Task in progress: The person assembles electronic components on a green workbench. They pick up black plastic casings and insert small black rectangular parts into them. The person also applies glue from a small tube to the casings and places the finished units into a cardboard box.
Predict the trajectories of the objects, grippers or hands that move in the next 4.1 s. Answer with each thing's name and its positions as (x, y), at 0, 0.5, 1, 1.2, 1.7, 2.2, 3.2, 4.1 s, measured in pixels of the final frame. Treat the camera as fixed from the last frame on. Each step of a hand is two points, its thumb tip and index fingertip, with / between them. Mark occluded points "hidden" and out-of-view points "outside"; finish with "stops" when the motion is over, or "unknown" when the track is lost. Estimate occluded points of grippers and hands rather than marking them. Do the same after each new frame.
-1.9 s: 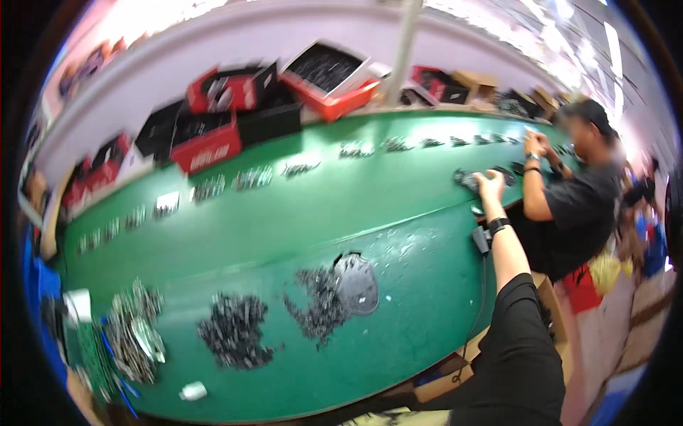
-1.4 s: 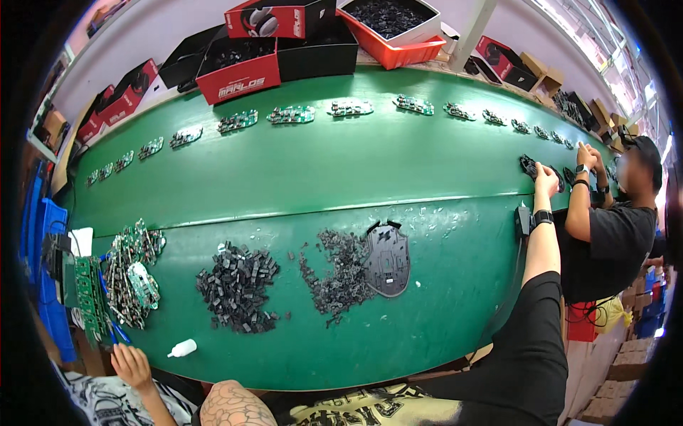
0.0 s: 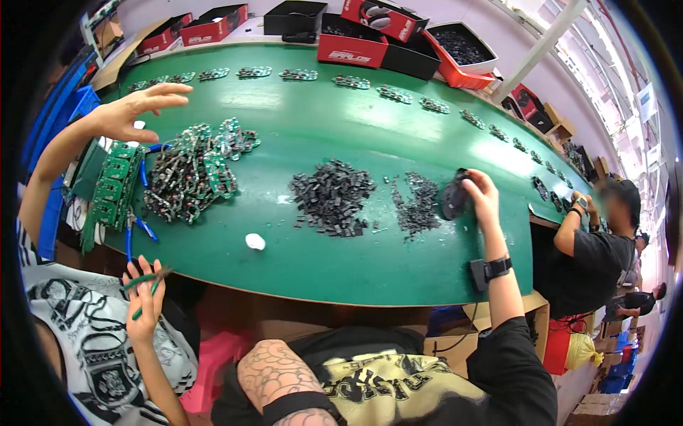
black plastic mouse casing: (456, 196) (472, 221) (382, 294) (344, 259) stops
left hand: (130, 280)/(132, 266) (102, 210)/(110, 190) (371, 293)/(369, 282) (339, 256)/(339, 238) (338, 252)/(336, 234) stops
right hand: (465, 183)/(468, 173) (487, 213)/(493, 201) (390, 278)/(397, 252) (414, 241)/(416, 231) (408, 244)/(411, 239) (413, 244)/(415, 236) (412, 252)/(409, 246) (371, 277)/(372, 269)

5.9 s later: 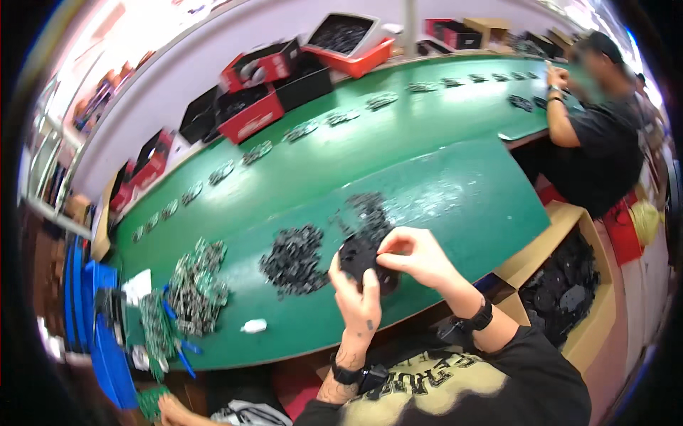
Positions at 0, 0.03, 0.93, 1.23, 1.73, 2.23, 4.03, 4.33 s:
black plastic mouse casing: (365, 264) (369, 260) (499, 107) (517, 105) stops
black plastic mouse casing: hidden hidden hidden hidden hidden hidden (469, 250) (493, 236)
black plastic mouse casing: hidden hidden hidden hidden hidden hidden (482, 226) (501, 215)
black plastic mouse casing: hidden hidden hidden hidden hidden hidden (469, 276) (494, 253)
left hand: (371, 270)/(342, 248) (372, 269)/(344, 247) (331, 318)/(333, 309) (331, 314)/(331, 308) (345, 311)/(344, 303) (352, 313)/(352, 305) (378, 346)/(372, 319) (351, 348)/(353, 335)
right hand: (384, 260)/(384, 250) (385, 257)/(384, 246) (503, 105)/(508, 107) (526, 110)/(524, 110) (551, 276)/(568, 275) (577, 267)/(595, 269) (482, 227)/(486, 211) (486, 222)/(493, 207)

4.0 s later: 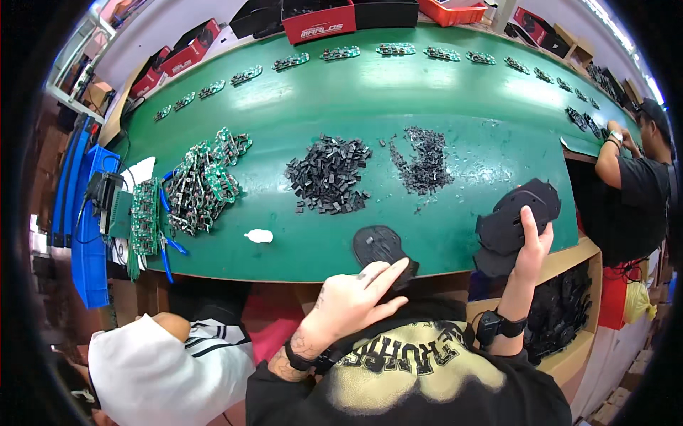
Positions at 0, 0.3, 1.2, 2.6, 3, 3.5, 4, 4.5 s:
black plastic mouse casing: (382, 253) (389, 259) (357, 261) (357, 261) (357, 261) (357, 261) (357, 261) (370, 262)
black plastic mouse casing: (512, 226) (540, 220) hidden (422, 250) stops
black plastic mouse casing: (527, 209) (549, 206) (495, 177) (493, 185) (474, 223) stops
black plastic mouse casing: (502, 251) (534, 239) hidden (535, 202) (519, 209) (502, 212) stops
small white glue bottle: (259, 235) (259, 235) (259, 235) (259, 235) (259, 235) (259, 235) (376, 287) (408, 277)
left hand: (389, 295)/(395, 262) (356, 289)/(365, 275) (429, 273)/(446, 261) (499, 248)/(501, 222) (470, 273)/(483, 246) (273, 237)/(249, 222) (371, 302)/(361, 270) (381, 290)/(394, 297)
right hand: (529, 208)/(535, 196) (535, 206)/(544, 195) (483, 190)/(495, 176) (544, 203)/(541, 186) (523, 226)/(534, 218) (491, 226)/(486, 214) (387, 267)/(370, 275) (409, 279)/(415, 267)

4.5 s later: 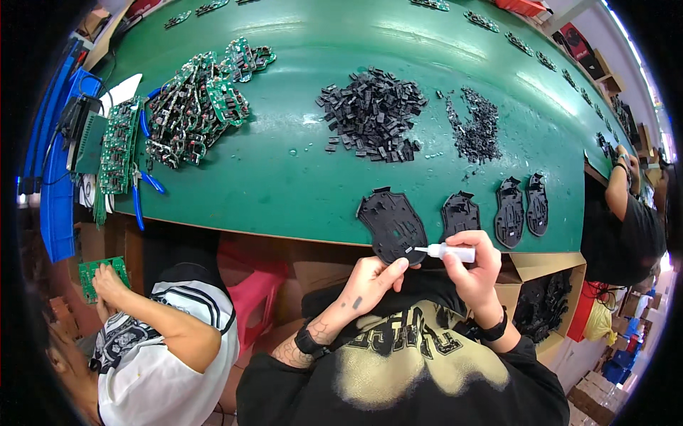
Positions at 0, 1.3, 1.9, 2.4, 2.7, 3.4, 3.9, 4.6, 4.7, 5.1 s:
small white glue bottle: (448, 252) (442, 255) (441, 256) (440, 253) (513, 240) (492, 258) (489, 259) (536, 239) stops
left hand: (406, 262)/(415, 270) (407, 257)/(408, 277) (407, 257)/(410, 275) (407, 257)/(409, 275) (408, 262)/(409, 276) (456, 262)/(459, 278) (456, 261)/(457, 279) (496, 299)/(503, 248) (494, 296)/(499, 243) (493, 294)/(496, 243)
right hand: (443, 254)/(452, 241) (433, 258)/(444, 247) (431, 259)/(443, 251) (432, 256)/(442, 247) (521, 240)/(513, 227) (483, 253)/(493, 248) (478, 258)/(489, 249) (527, 227)/(533, 234) stops

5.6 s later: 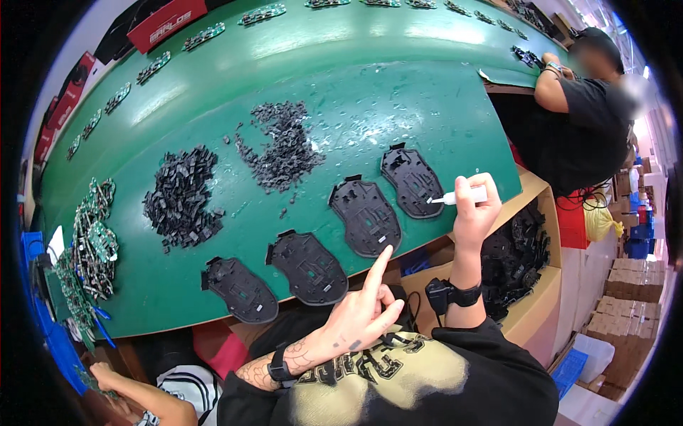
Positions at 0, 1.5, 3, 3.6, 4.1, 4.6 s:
black plastic mouse casing: (241, 290) (241, 290) (222, 301) (217, 311) (216, 309) (201, 307)
small white glue bottle: (463, 196) (313, 308) (151, 292) stops
left hand: (396, 307)/(382, 250) (328, 320)/(304, 282) (218, 278)/(201, 259) (221, 284)/(201, 254) (227, 281)/(206, 255) (203, 283)/(184, 256)
right hand: (460, 178)/(466, 191) (315, 301)/(315, 277) (280, 300)/(269, 294) (277, 306)/(265, 299) (274, 306)/(270, 300) (234, 215)/(228, 201)

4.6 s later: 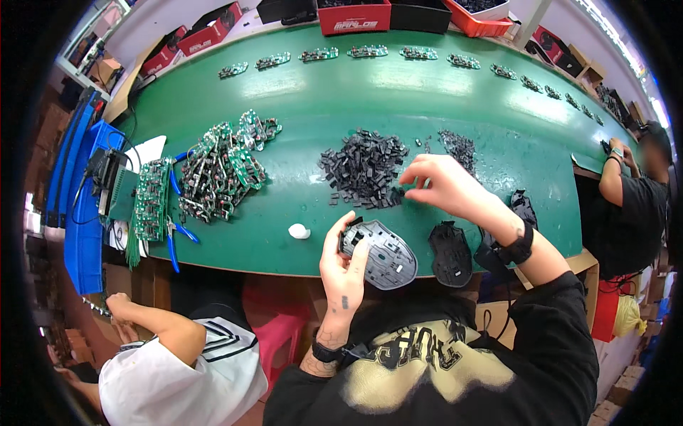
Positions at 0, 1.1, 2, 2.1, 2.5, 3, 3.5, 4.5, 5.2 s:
black plastic mouse casing: (380, 255) (455, 227) (525, 111) (525, 109) (525, 113) (527, 114) (536, 113) stops
black plastic mouse casing: (450, 253) (450, 253) (439, 259) (438, 259) (440, 257) (426, 251) (410, 233) (394, 232) (396, 237)
left hand: (365, 241)/(350, 215) (432, 226)/(420, 194) (419, 253)/(418, 228) (419, 252)/(418, 228) (421, 250)/(417, 228) (416, 245)/(405, 218) (395, 222)/(380, 197) (381, 216)/(381, 200) (388, 220)/(388, 201)
right hand: (412, 199)/(410, 187) (457, 219)/(447, 205) (529, 112)/(529, 108) (527, 110)/(527, 107) (528, 112)/(525, 105) (533, 113)/(535, 111) (418, 197)/(416, 186) (444, 202)/(441, 199) (430, 251)/(424, 244)

